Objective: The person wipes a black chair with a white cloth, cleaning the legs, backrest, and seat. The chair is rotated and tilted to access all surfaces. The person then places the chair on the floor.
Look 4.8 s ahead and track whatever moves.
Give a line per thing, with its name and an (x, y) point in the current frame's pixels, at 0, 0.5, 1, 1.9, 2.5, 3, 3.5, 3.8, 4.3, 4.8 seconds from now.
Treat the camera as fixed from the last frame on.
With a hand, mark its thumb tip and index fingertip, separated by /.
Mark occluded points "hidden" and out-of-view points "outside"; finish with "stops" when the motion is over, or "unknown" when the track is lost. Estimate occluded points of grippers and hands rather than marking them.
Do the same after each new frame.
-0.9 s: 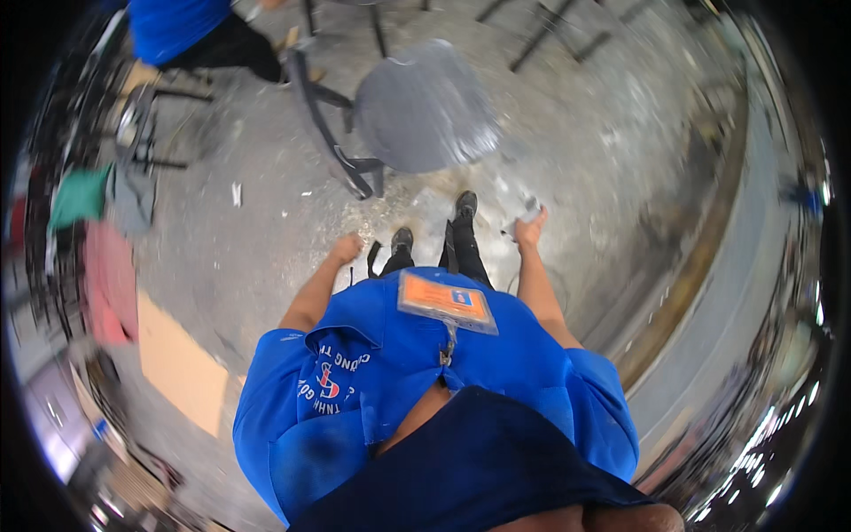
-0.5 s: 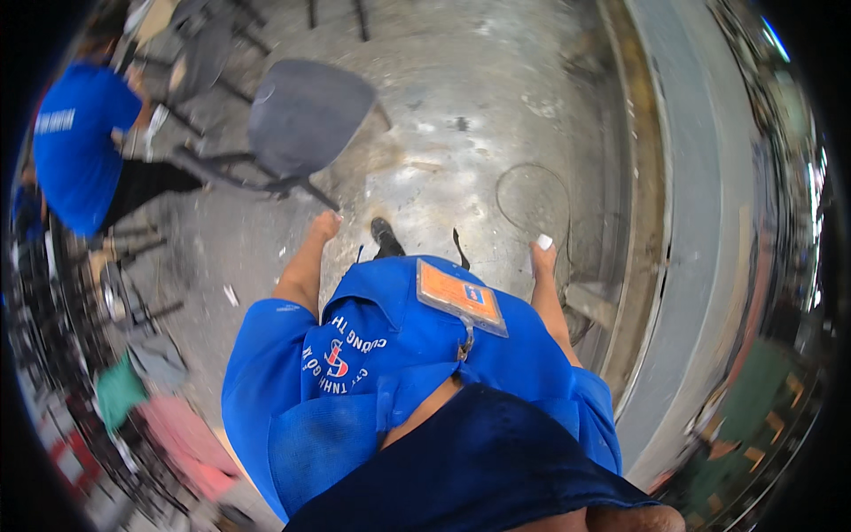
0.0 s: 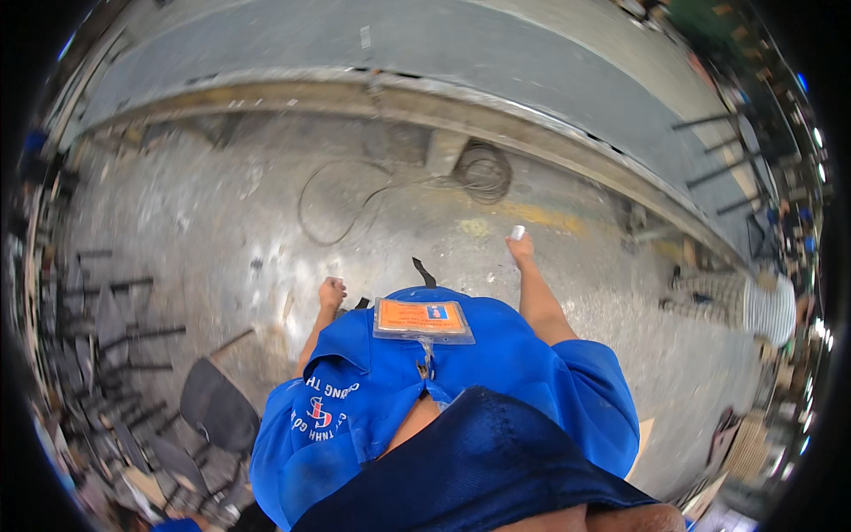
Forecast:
small white sanding block: (517, 233) (515, 226) (513, 219) (477, 234) (445, 174) (408, 157) (351, 221) (340, 242) (340, 248) (319, 232)
left hand: (340, 280)/(340, 283) (362, 162)/(360, 166) (351, 126)/(348, 125) (364, 136)/(357, 132) (386, 140)/(384, 142) (413, 164)/(404, 161) (359, 228)/(349, 227) (348, 249)/(337, 247) (345, 255)/(335, 254) (339, 239)/(326, 236)
right hand: (503, 239)/(519, 236) (501, 349)/(518, 356) (506, 210)/(531, 209) (465, 230)/(487, 230) (442, 165)/(447, 164) (547, 111)/(539, 104) (724, 206)/(725, 196) (735, 221)/(736, 215) (755, 247)/(756, 244) (597, 119)/(593, 106)

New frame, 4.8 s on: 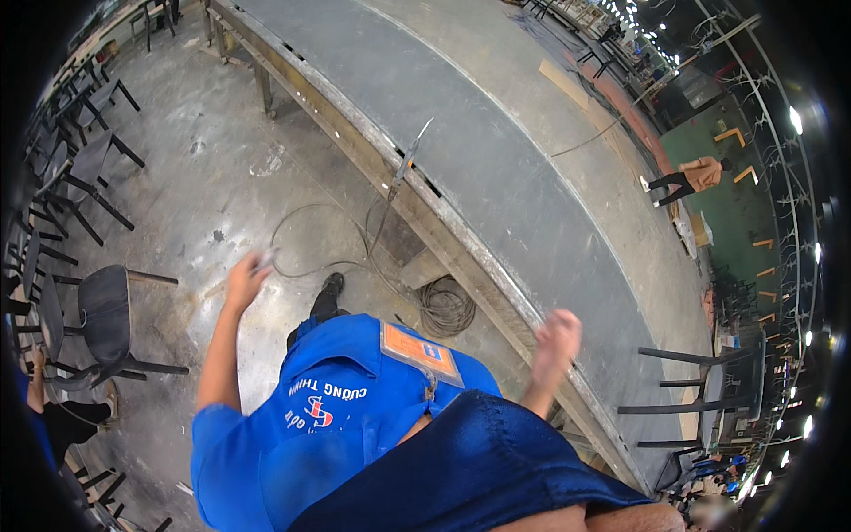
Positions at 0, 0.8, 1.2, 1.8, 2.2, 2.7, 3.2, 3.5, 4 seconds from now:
small white sanding block: (265, 259) (274, 287) (266, 185) (281, 22) (242, 16) outside (302, 6) (381, 46) (529, 124)
left hand: (275, 277)/(268, 266) (274, 294)/(269, 289) (278, 179)/(271, 186) (294, 23)/(283, 28) (253, 18)/(243, 24) outside (312, 10)/(299, 11) (391, 48)/(382, 47) (536, 133)/(525, 126)
right hand: (548, 333)/(555, 318) (436, 389)/(448, 381) (412, 310)/(409, 294) (169, 238)/(162, 219) (134, 234)/(136, 206) (133, 209)/(139, 185) (151, 201)/(142, 198) (197, 169)/(188, 162) (325, 182)/(316, 151)

